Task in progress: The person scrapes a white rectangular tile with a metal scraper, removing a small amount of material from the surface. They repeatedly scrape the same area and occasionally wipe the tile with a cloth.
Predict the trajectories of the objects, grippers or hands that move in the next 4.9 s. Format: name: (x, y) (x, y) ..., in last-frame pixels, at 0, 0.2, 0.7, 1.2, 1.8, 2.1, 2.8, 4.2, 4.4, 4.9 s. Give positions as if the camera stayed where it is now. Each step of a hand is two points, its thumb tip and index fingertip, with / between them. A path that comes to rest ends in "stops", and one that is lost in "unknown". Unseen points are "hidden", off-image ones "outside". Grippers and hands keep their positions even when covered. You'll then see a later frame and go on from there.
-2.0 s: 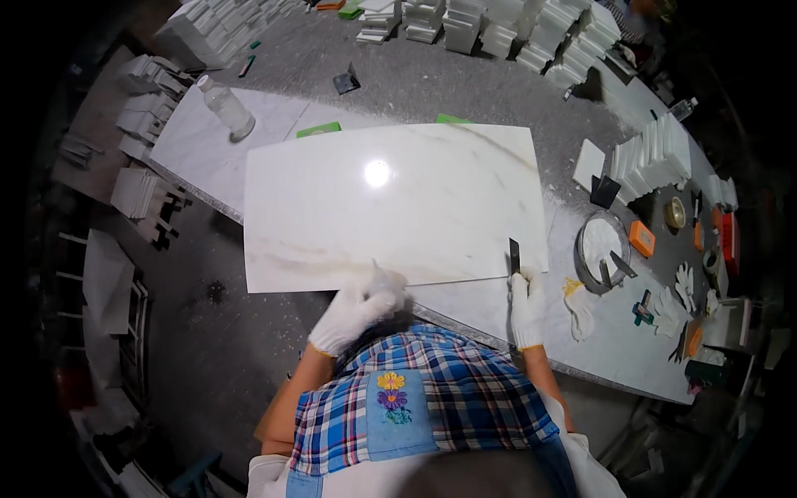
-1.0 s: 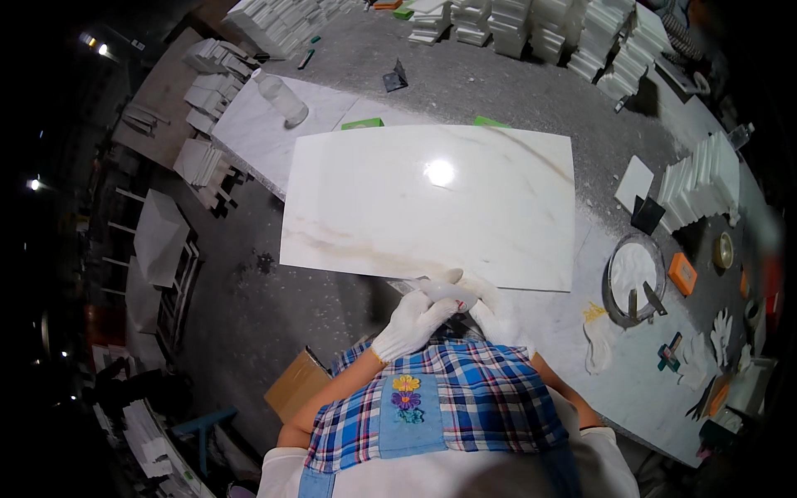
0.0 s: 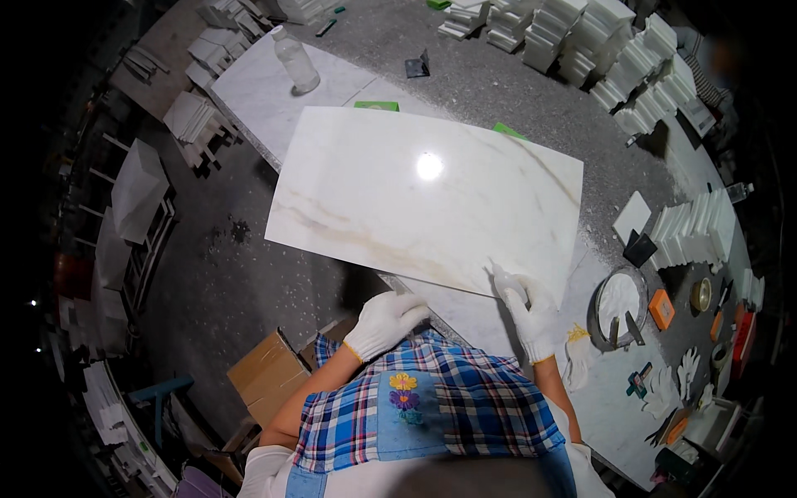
small translucent glue bottle: (506, 283) (502, 282) (500, 282) (499, 282) (499, 289) (497, 290) (498, 290) (490, 291) (491, 280) (451, 244)
left hand: (424, 310)/(422, 305) (422, 303)/(424, 299) (418, 302)/(427, 295) (418, 301)/(427, 295) (418, 300)/(427, 295) (417, 300)/(427, 295) (418, 300)/(428, 295) stops
right hand: (507, 291)/(514, 279) (505, 289)/(513, 279) (501, 288)/(510, 282) (501, 288)/(510, 282) (501, 296)/(508, 289) (500, 298)/(508, 291) (500, 297)/(508, 290) (492, 297)/(500, 287) (494, 289)/(502, 277) (456, 250)/(463, 238)

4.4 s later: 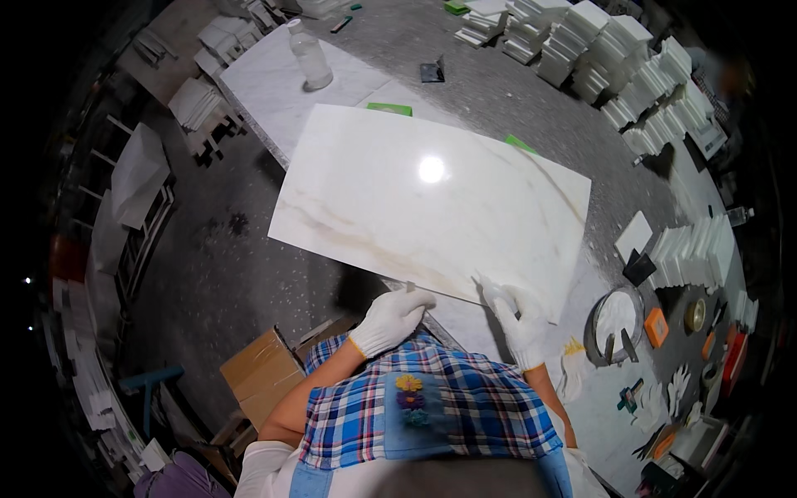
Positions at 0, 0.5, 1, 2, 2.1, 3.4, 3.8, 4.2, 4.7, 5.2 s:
small translucent glue bottle: (494, 293) (457, 254) (457, 253) (444, 292) (431, 294) (402, 302) (406, 319) (403, 318) (397, 314) (409, 305)
flat metal scraper blade: (410, 288) (414, 284) (415, 281) (407, 278) (407, 278) (508, 270) (455, 236) (510, 237) (501, 253) (490, 266)
left hand: (420, 307)/(430, 301) (424, 303)/(434, 298) (426, 300)/(434, 295) (439, 310)/(437, 288) (440, 311)/(437, 283) (414, 330)/(414, 284) (418, 337)/(415, 328) (414, 333)/(411, 326) (410, 325)/(413, 309) (422, 318)/(425, 305)
right hand: (497, 301)/(505, 290) (462, 261)/(470, 249) (461, 261)/(467, 249) (447, 304)/(448, 288) (440, 308)/(437, 288) (502, 288)/(497, 277) (468, 250)/(463, 242) (508, 253)/(500, 246) (512, 271)/(514, 260) (501, 286)/(503, 265)

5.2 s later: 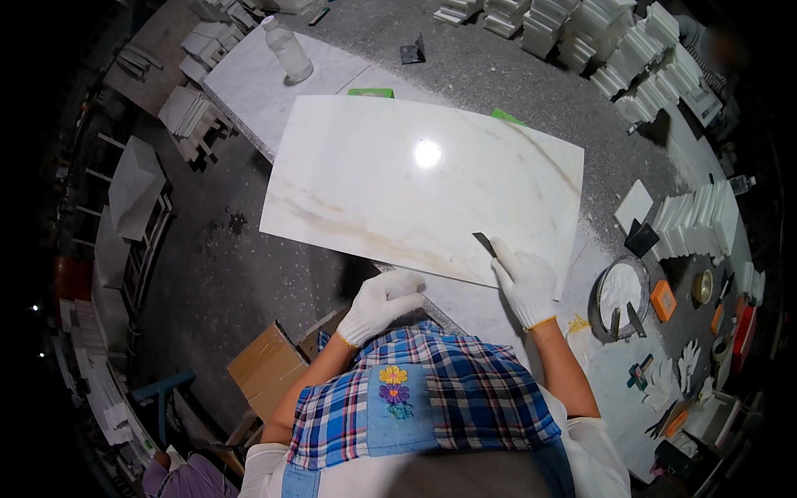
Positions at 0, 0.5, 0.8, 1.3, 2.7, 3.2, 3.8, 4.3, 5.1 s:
flat metal scraper blade: (484, 244) (482, 245) (484, 250) (484, 247) (479, 266) (482, 268) (469, 270) (452, 263) (453, 259)
right hand: (497, 263)/(498, 242) (496, 264)/(494, 242) (496, 268)/(494, 246) (497, 266)/(494, 245) (489, 283)/(486, 259) (492, 286)/(489, 261) (484, 284)/(475, 261) (467, 280)/(459, 255) (466, 278)/(467, 265)

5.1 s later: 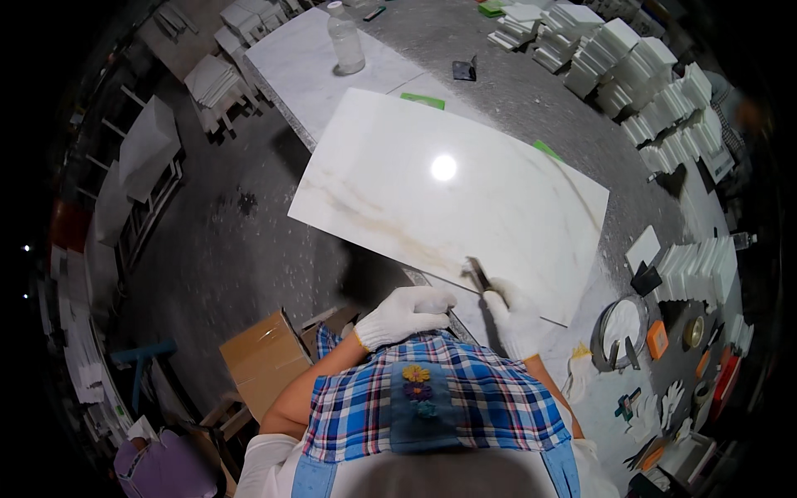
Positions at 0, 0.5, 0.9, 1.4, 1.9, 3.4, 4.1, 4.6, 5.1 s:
small translucent glue bottle: (432, 306) (407, 281) (398, 288) (406, 294) (417, 309) hidden hidden hidden hidden
flat metal scraper blade: (479, 275) (437, 307) (461, 285) (523, 262) (509, 297) (475, 207) (454, 223) stops
left hand: (446, 321)/(451, 304) (416, 294)/(420, 281) (405, 299)/(408, 284) (412, 306)/(419, 290) (419, 325)/(427, 307) (412, 322)/(416, 306) (418, 318)/(423, 300) stops
right hand: (490, 294)/(491, 283) (456, 321)/(455, 311) (477, 299)/(478, 292) (525, 282)/(525, 284) (504, 317)/(511, 309) (489, 221)/(487, 218) (473, 229)/(466, 220) stops

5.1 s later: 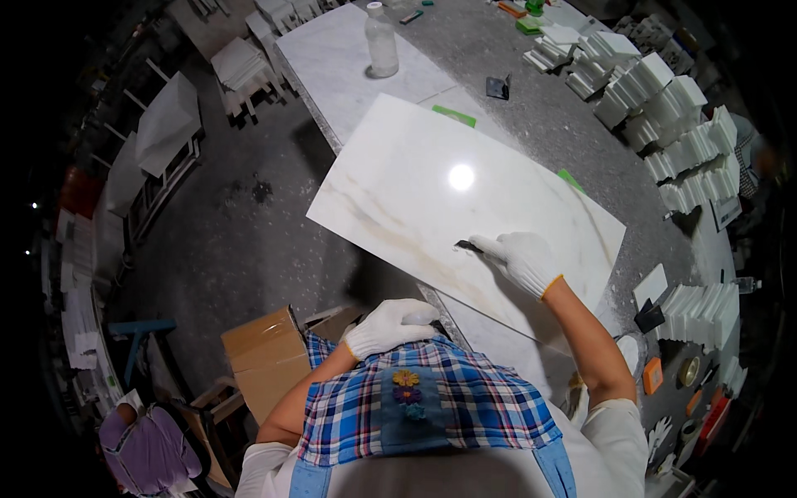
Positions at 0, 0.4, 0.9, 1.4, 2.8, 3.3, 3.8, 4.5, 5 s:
small translucent glue bottle: hidden hidden (415, 298) (412, 189) (420, 173) stops
flat metal scraper blade: (470, 247) (471, 253) (494, 258) (514, 306) (525, 332) (532, 380) (528, 385) (520, 391) (520, 392)
left hand: (433, 334)/(434, 314) (433, 332)/(433, 313) (424, 317)/(425, 298) (421, 200)/(411, 181) (517, 355)/(509, 361) (520, 388)/(507, 397) (518, 397)/(503, 401) (510, 394)/(496, 401) (509, 397)/(497, 402)
right hand: (489, 253)/(479, 244) (494, 256)/(480, 248) (509, 271)/(501, 249) (516, 324)/(517, 302) (503, 359)/(528, 333) (599, 404)/(608, 399) (614, 382)/(612, 385) (512, 408)/(517, 407) (513, 406)/(516, 408)

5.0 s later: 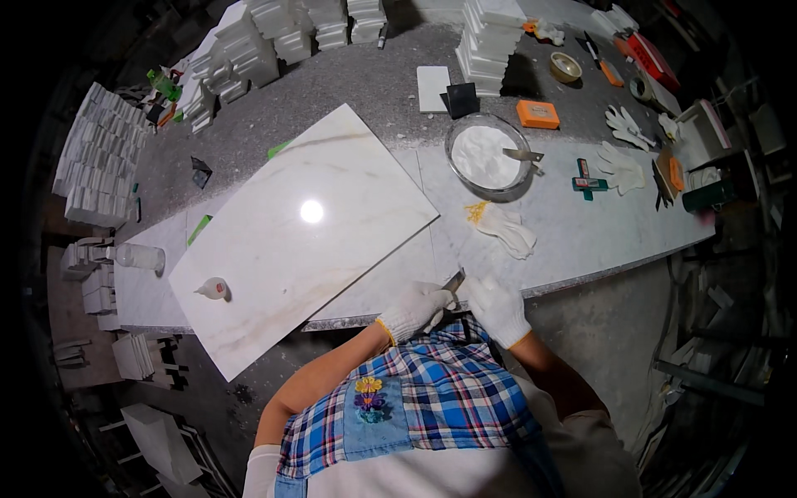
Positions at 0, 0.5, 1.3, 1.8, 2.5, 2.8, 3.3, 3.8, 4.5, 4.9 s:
flat metal scraper blade: (453, 283) (455, 281) (434, 269) (438, 269) (438, 269) (438, 268) (447, 272) (440, 270) (447, 272) (452, 274)
narrow metal blade: hidden hidden hidden (438, 282) (439, 277) (439, 278) (440, 276) (450, 273) (465, 267) (453, 267)
left hand: (451, 297)/(451, 310) (451, 298)/(450, 312) (413, 279)/(411, 263) (418, 280)/(415, 259) (417, 279)/(413, 264) (416, 280)/(413, 261) (440, 283)/(442, 296) (435, 281)/(438, 296) (436, 280)/(435, 305) (438, 280)/(435, 306)
right hand: (466, 295)/(470, 293) (463, 300)/(465, 296) (483, 281)/(477, 265) (453, 297)/(448, 281) (452, 295)/(451, 284) (453, 299)/(451, 284) (454, 290)/(456, 284) (456, 282)/(455, 273) (474, 269)/(465, 275) (465, 275)/(457, 284)

